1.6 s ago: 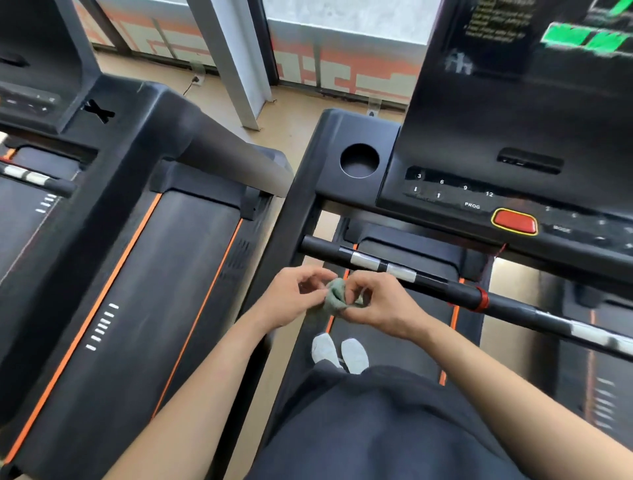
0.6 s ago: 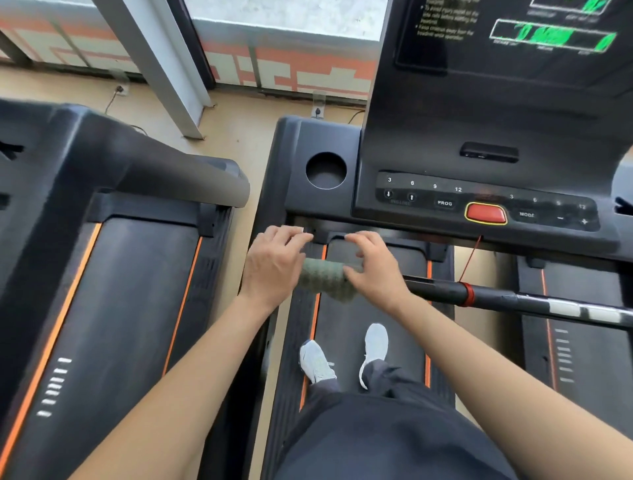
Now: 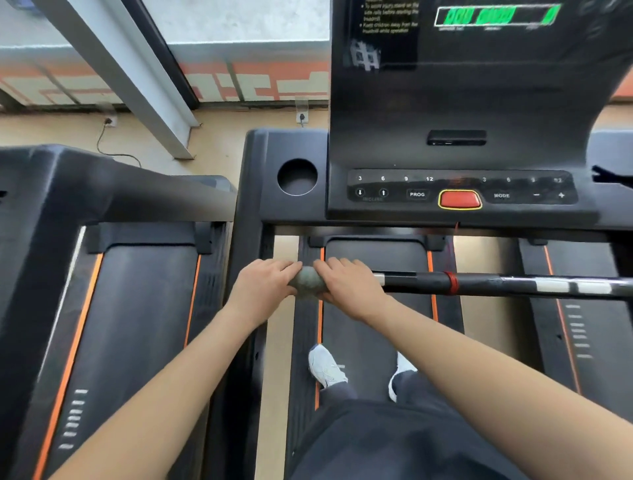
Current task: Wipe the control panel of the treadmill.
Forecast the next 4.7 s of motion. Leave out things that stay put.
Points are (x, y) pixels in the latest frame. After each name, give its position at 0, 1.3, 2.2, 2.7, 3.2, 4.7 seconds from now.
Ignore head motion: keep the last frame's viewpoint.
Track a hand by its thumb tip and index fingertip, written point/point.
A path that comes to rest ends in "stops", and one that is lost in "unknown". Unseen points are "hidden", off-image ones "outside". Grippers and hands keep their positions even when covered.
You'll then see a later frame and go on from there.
small green cleaning cloth: (309, 280) (403, 284) (316, 281) (314, 281) (369, 285) (490, 285)
left hand: (289, 296)/(293, 267) (386, 295)/(385, 265) (294, 288)/(295, 279) (272, 280)/(273, 273) (349, 281)/(353, 276) (489, 267)/(496, 248)
right hand: (319, 296)/(322, 270) (420, 299)/(408, 268) (307, 273)/(289, 265) (299, 278)/(278, 268) (378, 287)/(350, 265) (506, 298)/(499, 302)

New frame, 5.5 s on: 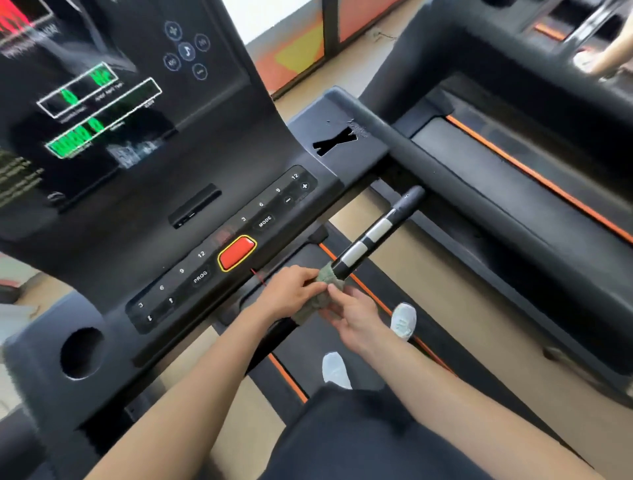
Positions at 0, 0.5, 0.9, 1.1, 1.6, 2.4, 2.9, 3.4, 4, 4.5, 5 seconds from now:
small green cleaning cloth: (320, 288) (377, 233) (408, 201) (400, 210) (386, 225) (318, 297) (314, 302) (336, 279) (396, 219) (404, 209) (367, 246)
left hand: (324, 284)/(315, 292) (375, 234)/(375, 231) (405, 199)/(402, 207) (413, 186)/(406, 200) (398, 217)/(393, 220) (315, 298)/(319, 292) (313, 300)/(301, 305) (334, 275)/(328, 278) (394, 209)/(386, 217) (407, 198)/(403, 196) (361, 238)/(361, 237)
right hand: (328, 290)/(324, 283) (382, 237)/(380, 231) (411, 209)/(418, 207) (413, 198)/(413, 200) (389, 227)/(390, 219) (315, 309)/(313, 297) (317, 309)/(318, 298) (347, 277)/(348, 273) (404, 217)/(405, 213) (406, 217)/(419, 202) (365, 260)/(362, 255)

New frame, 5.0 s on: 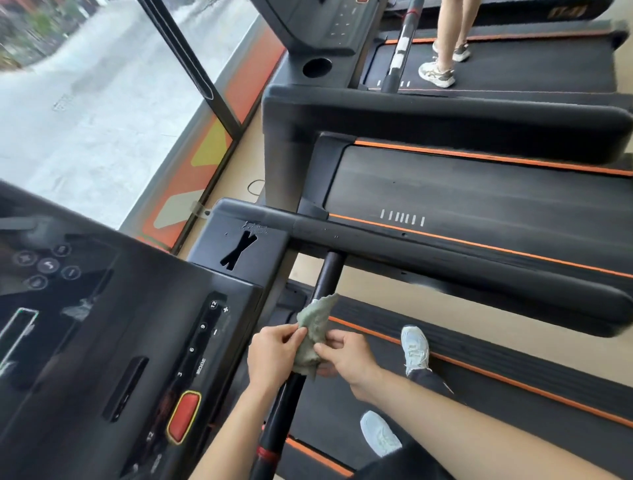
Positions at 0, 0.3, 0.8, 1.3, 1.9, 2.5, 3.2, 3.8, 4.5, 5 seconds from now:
small green cleaning cloth: (313, 332) (318, 363) (346, 291) (338, 308) (340, 293) (310, 392) (320, 365) (293, 453) (252, 434) (293, 457)
left hand: (303, 328)/(304, 325) (323, 383)/(321, 380) (284, 394)/(277, 379) (285, 390)/(278, 383) (284, 389)/(276, 381) outside outside outside outside outside
right hand: (315, 348)/(312, 343) (315, 366)/(306, 372) (354, 283)/(344, 286) (340, 275)/(325, 290) (341, 270)/(328, 281) (310, 357)/(299, 370) (321, 329)/(311, 348) (282, 421)/(279, 437) (269, 460)/(261, 452) (311, 476)/(319, 468)

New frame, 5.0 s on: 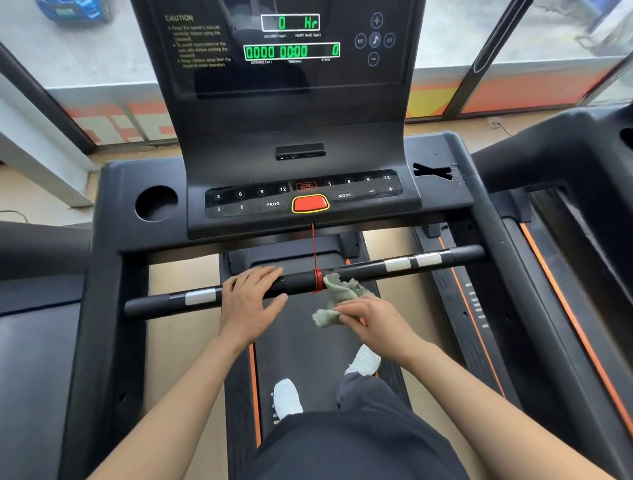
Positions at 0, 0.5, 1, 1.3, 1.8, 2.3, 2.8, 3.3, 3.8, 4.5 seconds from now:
small green cleaning cloth: (339, 297) (313, 299) (311, 271) (309, 270) (249, 275) (273, 274) (169, 293) (181, 344) (185, 325) (178, 327)
left hand: (282, 292)/(279, 269) (295, 299)/(300, 297) (311, 288)/(310, 279) (306, 284)/(308, 276) (256, 293)/(255, 287) (281, 290)/(277, 290) (168, 312)/(164, 307) (158, 348)/(167, 343) (166, 317)/(184, 303) (158, 317)/(180, 307)
right hand: (341, 316)/(340, 321) (325, 308)/(323, 279) (339, 280)/(336, 273) (342, 280)/(339, 274) (332, 291)/(333, 268) (309, 300)/(307, 275) (292, 296)/(295, 278) (295, 296)/(292, 273) (294, 294)/(289, 271) (303, 294)/(291, 267)

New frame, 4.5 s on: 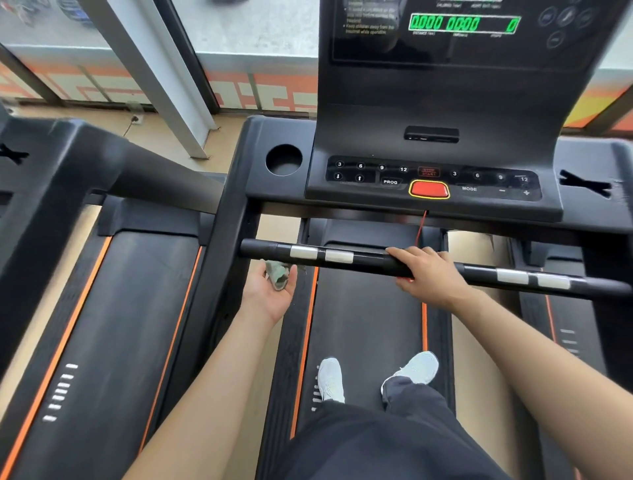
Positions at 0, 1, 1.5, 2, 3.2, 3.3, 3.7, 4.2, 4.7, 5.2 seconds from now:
small green cleaning cloth: (278, 273) (385, 286) (401, 253) (421, 253) (560, 278) (595, 279) outside outside outside outside
left hand: (265, 259)/(283, 257) (381, 267)/(387, 267) (394, 244)/(397, 256) (441, 268)/(436, 278) (458, 268)/(467, 265) (485, 270)/(491, 267) outside outside outside outside
right hand: (397, 278)/(391, 249) (424, 281)/(413, 253) (438, 276)/(430, 253) (461, 296)/(470, 264) (563, 290)/(550, 281) (597, 290)/(582, 287) outside outside outside outside

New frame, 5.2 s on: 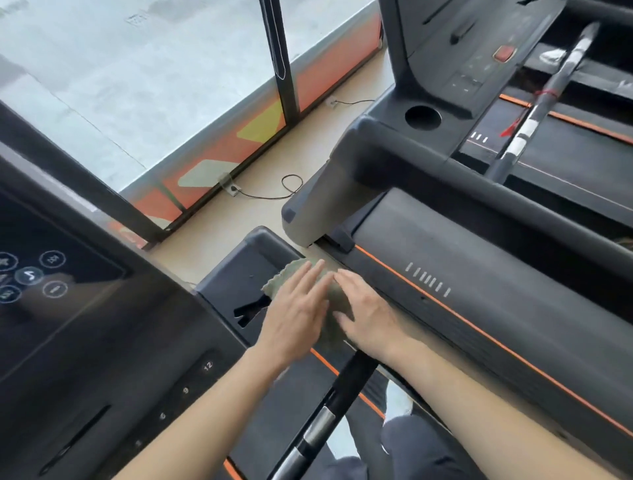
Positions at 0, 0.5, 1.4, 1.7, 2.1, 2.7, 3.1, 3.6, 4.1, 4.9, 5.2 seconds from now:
small green cleaning cloth: (309, 289) (279, 275) (274, 307) (272, 307) (249, 261) (253, 268) (257, 280) (266, 299) (251, 266) (288, 307) (285, 282)
left hand: (321, 300)/(327, 273) (298, 272)/(283, 239) (297, 330)/(261, 296) (287, 319)/(256, 293) (261, 258)/(234, 235) (259, 278)/(231, 247) (280, 314)/(253, 268) (287, 341)/(260, 281) (266, 284)/(239, 250) (306, 346)/(280, 308) (297, 284)/(282, 250)
right hand: (337, 313)/(335, 273) (304, 281)/(301, 247) (307, 338)/(299, 298) (301, 332)/(298, 298) (271, 268)/(263, 236) (255, 265)/(240, 238) (281, 296)/(270, 267) (288, 321)/(277, 283) (261, 274)/(251, 241) (312, 345)/(310, 306) (304, 290)/(306, 253)

